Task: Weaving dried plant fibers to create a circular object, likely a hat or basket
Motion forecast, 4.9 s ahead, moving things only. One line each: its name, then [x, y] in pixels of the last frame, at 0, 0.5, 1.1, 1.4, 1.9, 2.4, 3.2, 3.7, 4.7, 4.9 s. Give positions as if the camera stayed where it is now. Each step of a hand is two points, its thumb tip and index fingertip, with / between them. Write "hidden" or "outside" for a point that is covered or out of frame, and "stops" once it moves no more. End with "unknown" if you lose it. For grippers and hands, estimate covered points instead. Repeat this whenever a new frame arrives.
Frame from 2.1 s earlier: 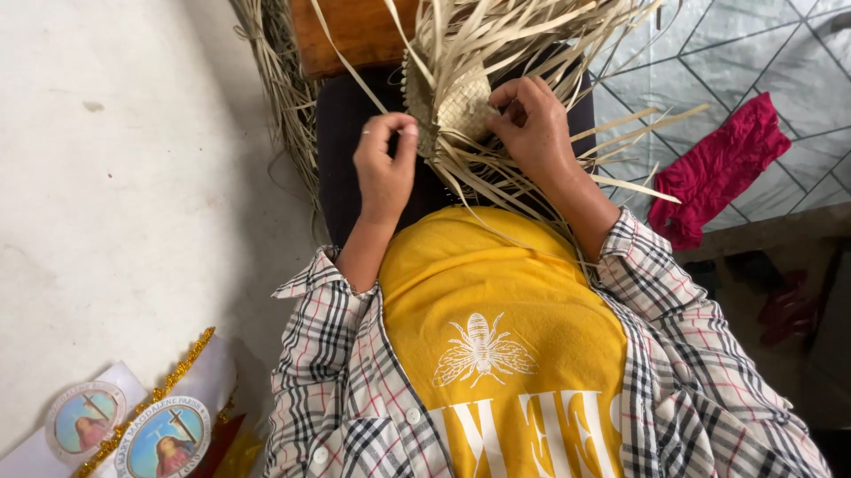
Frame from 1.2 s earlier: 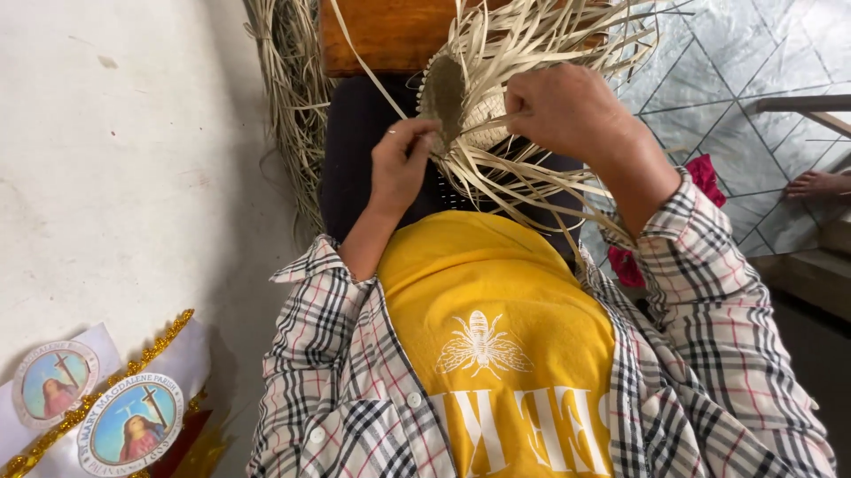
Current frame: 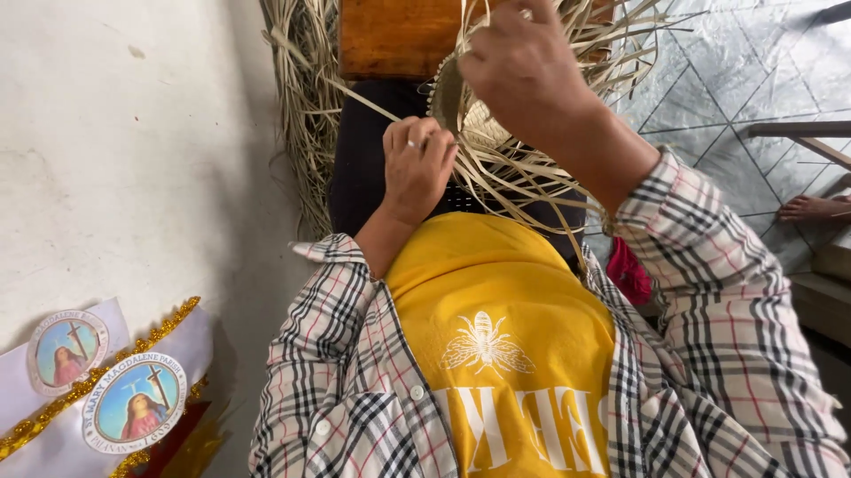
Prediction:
small partly woven straw basket with loose strands: [468, 106] [469, 83] [474, 106] [472, 104] [474, 108] [473, 108] [467, 102] [466, 105] [483, 101] [481, 107]
left hand: [454, 143]/[449, 142] [430, 128]/[436, 153] [461, 141]/[462, 143] [455, 143]/[464, 141] [460, 141]/[459, 140] [473, 143]/[471, 144] [469, 151]/[465, 152] [466, 147]/[458, 158] [472, 135]/[467, 138] [461, 151]/[454, 146]
right hand: [474, 57]/[476, 61] [456, 118]/[458, 126] [469, 163]/[486, 164] [470, 163]/[478, 162] [473, 177]/[479, 170] [471, 197]/[460, 189] [468, 134]/[477, 150] [475, 108]/[471, 111] [414, 193]/[427, 203] [423, 163]/[429, 159]

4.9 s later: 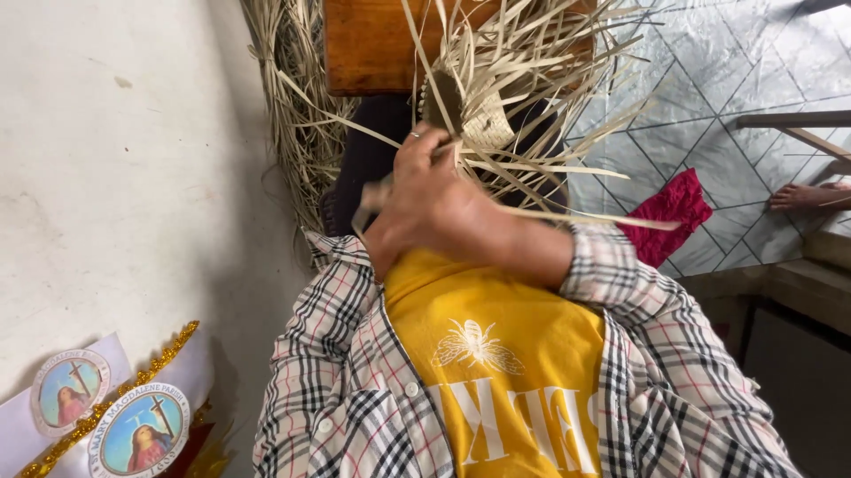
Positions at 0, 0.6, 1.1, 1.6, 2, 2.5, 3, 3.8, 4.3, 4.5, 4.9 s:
left hand: [449, 153]/[442, 148] [351, 117]/[359, 85] [396, 118]/[396, 112] [445, 128]/[449, 109] [455, 132]/[445, 137] [458, 143]/[456, 131] [452, 149]/[449, 150] [451, 146]/[459, 153] [465, 143]/[464, 151] [465, 143]/[467, 146] [459, 139]/[459, 140]
right hand: [410, 170]/[416, 165] [458, 114]/[457, 121] [459, 128]/[453, 134] [464, 130]/[463, 126] [477, 118]/[472, 119] [464, 124]/[460, 126] [446, 113]/[454, 108] [469, 158]/[474, 164] [488, 159]/[490, 155] [479, 153]/[483, 159] [475, 141]/[484, 154]

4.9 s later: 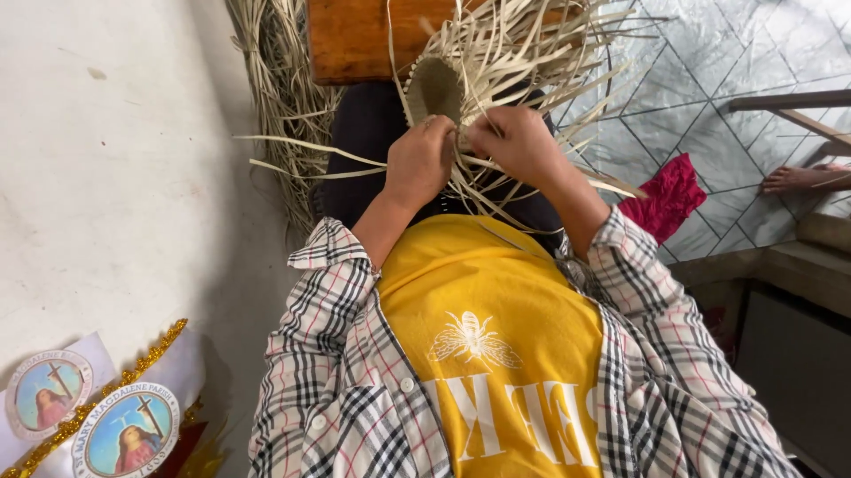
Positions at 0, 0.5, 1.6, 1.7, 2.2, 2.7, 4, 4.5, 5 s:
small partly woven straw basket with loose strands: [449, 101] [459, 97] [464, 96] [465, 93] [463, 93] [470, 95] [460, 94] stops
left hand: [453, 132]/[453, 133] [451, 132]/[447, 130] [461, 123]/[449, 131] [463, 127]/[452, 130] [467, 125]/[461, 132] [454, 139]/[417, 143] [438, 126]/[442, 124] [444, 128]/[448, 135] [451, 131]/[451, 128]
right hand: [469, 134]/[478, 147] [637, 27]/[550, 32] [507, 114]/[505, 109] [502, 92]/[497, 87] [480, 103]/[481, 109] [433, 147]/[420, 153] [471, 129]/[466, 134] [451, 113]/[452, 129] [452, 111]/[464, 104]

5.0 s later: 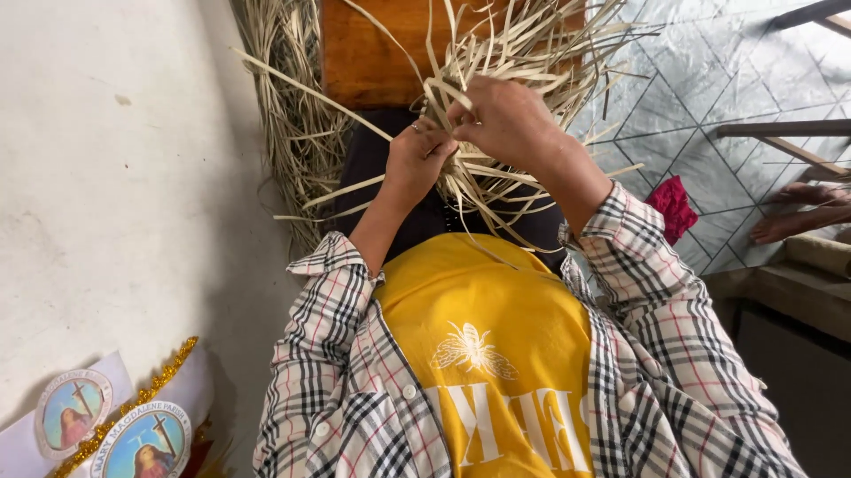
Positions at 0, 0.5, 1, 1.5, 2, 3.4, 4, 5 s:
left hand: [454, 147]/[453, 145] [460, 148]/[456, 146] [461, 151]/[456, 161] [450, 154]/[451, 153] [447, 153]/[440, 167] [455, 142]/[435, 168] [462, 163]/[448, 158] [469, 156]/[444, 168]
right hand: [456, 128]/[466, 122] [458, 104]/[463, 103] [447, 122]/[443, 112] [460, 138]/[461, 142] [448, 151]/[460, 147] [466, 154]/[483, 165] [470, 87]/[453, 86] [439, 98]/[447, 100]

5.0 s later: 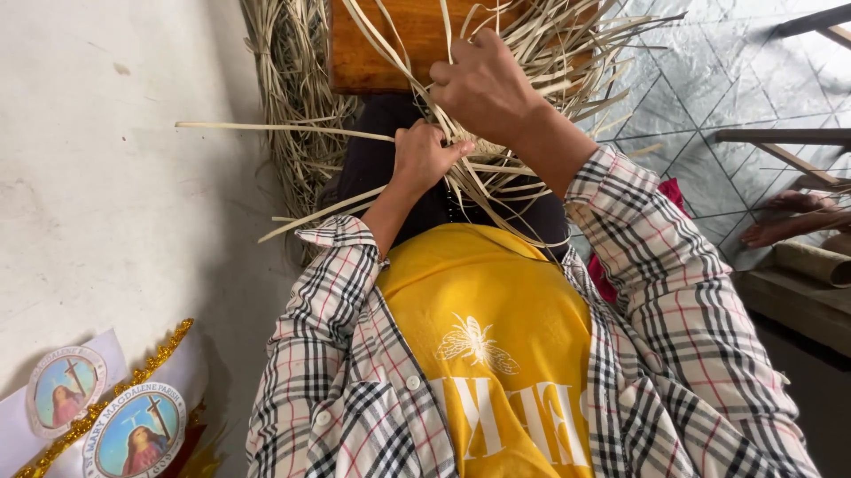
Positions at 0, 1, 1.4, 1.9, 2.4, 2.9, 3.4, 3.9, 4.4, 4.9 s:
left hand: [473, 148]/[447, 159] [463, 138]/[428, 151] [471, 141]/[449, 158] [456, 122]/[432, 154] [476, 189]/[428, 174] [433, 135]/[428, 134] [440, 141]/[437, 141] [434, 138]/[430, 138] [433, 142]/[433, 141] [455, 152]/[451, 158]
right hand: [447, 86]/[456, 89] [443, 85]/[452, 80] [484, 104]/[497, 132] [447, 133]/[444, 132] [365, 233]/[343, 227] [447, 126]/[434, 129] [443, 116]/[445, 118] [436, 118]/[438, 122] [429, 120]/[433, 124] [482, 124]/[461, 122]

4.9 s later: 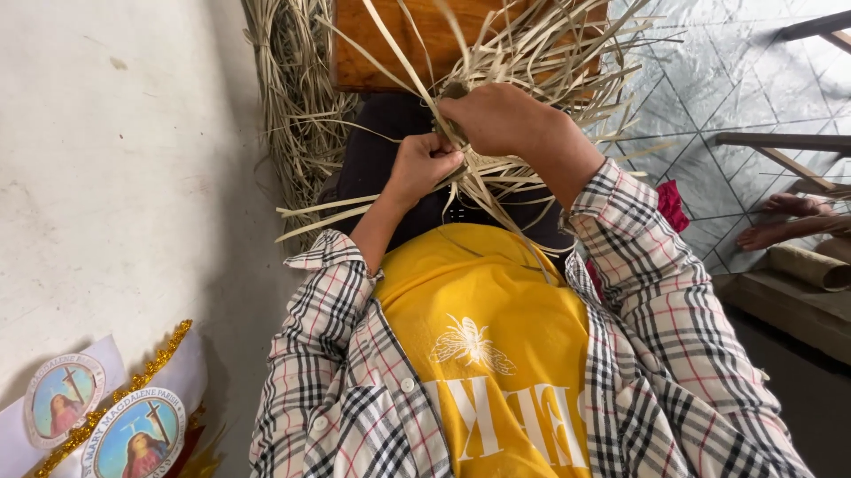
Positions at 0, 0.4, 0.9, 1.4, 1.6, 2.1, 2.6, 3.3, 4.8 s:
right hand: [485, 128]/[464, 125] [495, 140]/[483, 132] [481, 135]/[475, 136] [459, 132]/[440, 120] [453, 132]/[456, 134] [471, 175]/[470, 175] [472, 176]/[489, 176] [465, 138]/[465, 149] [473, 161]/[484, 161]

